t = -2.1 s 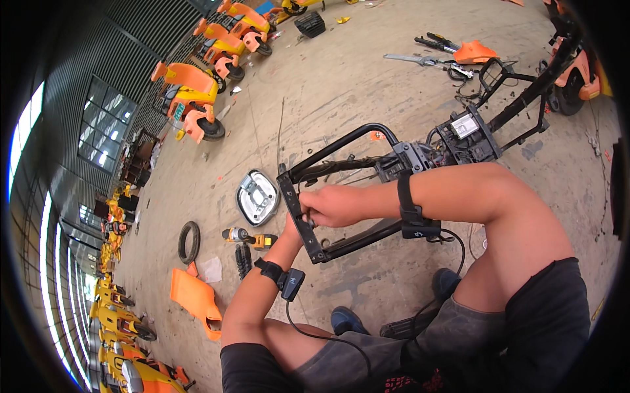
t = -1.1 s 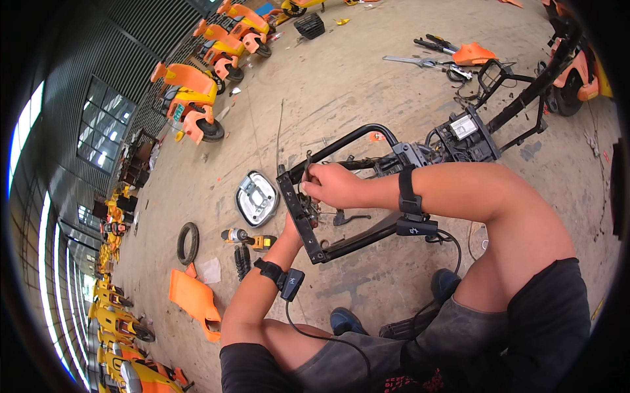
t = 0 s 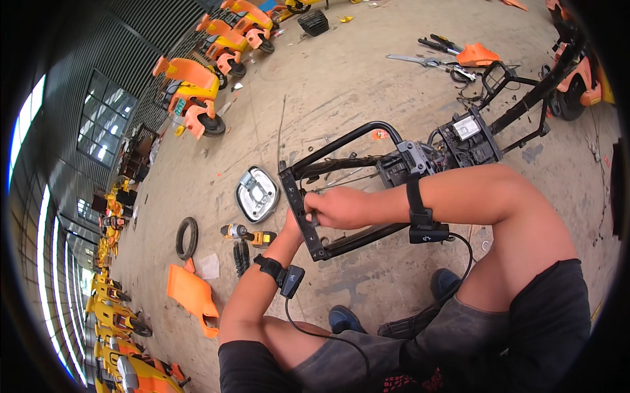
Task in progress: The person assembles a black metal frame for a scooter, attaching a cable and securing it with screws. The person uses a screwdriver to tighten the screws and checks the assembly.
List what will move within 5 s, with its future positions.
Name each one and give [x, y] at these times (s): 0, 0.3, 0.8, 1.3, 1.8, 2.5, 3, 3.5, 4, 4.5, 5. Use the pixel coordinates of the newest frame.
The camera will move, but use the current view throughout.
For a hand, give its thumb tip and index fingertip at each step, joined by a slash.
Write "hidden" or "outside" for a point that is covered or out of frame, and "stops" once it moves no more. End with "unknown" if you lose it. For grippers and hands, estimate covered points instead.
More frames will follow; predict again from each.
small metal wrench: [314, 216] [325, 166] [304, 161] [295, 174] [323, 228] [328, 232] [322, 216] [300, 159] [293, 159] [293, 170] [322, 231]
right hand: [311, 219]/[313, 207] [314, 175]/[324, 185] [300, 171]/[311, 181] [293, 184]/[304, 184] [325, 233]/[321, 221] [334, 230]/[322, 223] [323, 220]/[320, 212] [297, 173]/[306, 179] [293, 171]/[302, 167] [292, 180]/[300, 173] [325, 228]/[319, 219]

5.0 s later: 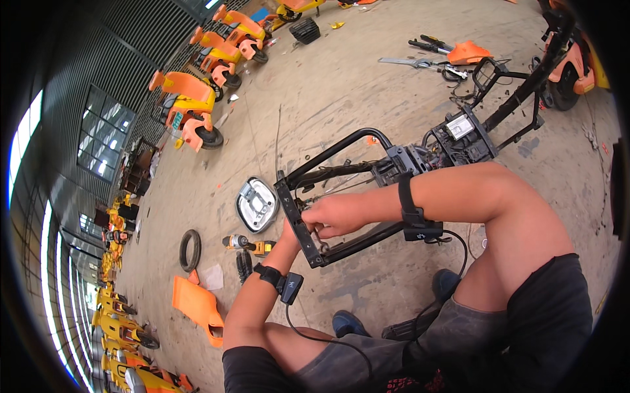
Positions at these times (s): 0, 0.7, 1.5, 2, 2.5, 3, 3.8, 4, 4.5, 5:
small metal wrench: [318, 239] [298, 188] [289, 170] [294, 205] [326, 237] [321, 185] [326, 197] [324, 196] [326, 201] [312, 200]
left hand: [307, 200]/[317, 201] [301, 195]/[312, 198] [300, 202]/[306, 206] [301, 197]/[310, 202] [301, 196]/[312, 201] [295, 212]/[317, 224] [288, 215]/[303, 228] [282, 209]/[297, 225] [284, 201]/[307, 216] [293, 214]/[300, 225]
right hand: [321, 235]/[314, 227] [296, 201]/[300, 193] [288, 182]/[296, 183] [296, 213]/[299, 204] [329, 235]/[324, 228] [316, 195]/[325, 187] [323, 209]/[333, 202] [323, 208]/[334, 200] [329, 212]/[335, 205] [318, 210]/[325, 208]

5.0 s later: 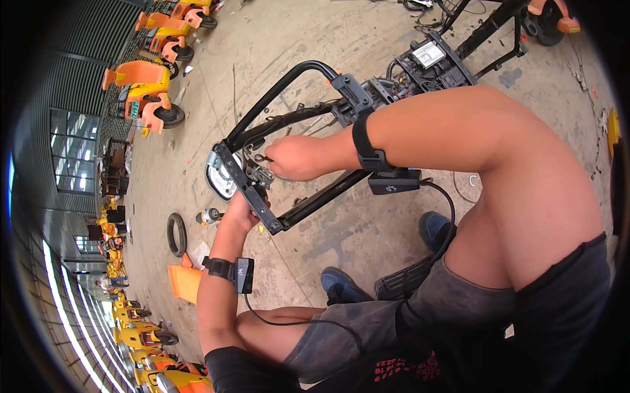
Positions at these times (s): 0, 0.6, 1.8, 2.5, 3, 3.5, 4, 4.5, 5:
small metal wrench: [263, 158] [258, 153] [261, 160] [258, 161] [272, 160] [296, 174] hidden hidden hidden
left hand: [251, 176]/[260, 187] [248, 178]/[254, 177] [255, 183]/[259, 180] [255, 181]/[259, 181] [263, 187]/[269, 192] [252, 213]/[255, 208] [234, 212]/[242, 210] [176, 215]/[200, 217] [292, 341]/[291, 333]
right hand: [271, 168]/[280, 163] [264, 165]/[274, 161] [268, 167]/[277, 161] [265, 166]/[275, 161] [280, 164]/[288, 156] [302, 176]/[307, 166] [281, 225]/[280, 214] [227, 289]/[224, 267] [423, 300]/[426, 293]

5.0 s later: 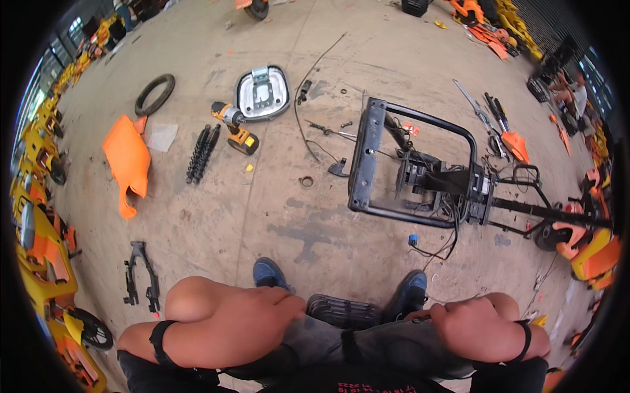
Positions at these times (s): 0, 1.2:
left hand: [292, 320]/[296, 310] [280, 327]/[275, 316]
right hand: [442, 326]/[447, 321] [409, 340]/[408, 338]

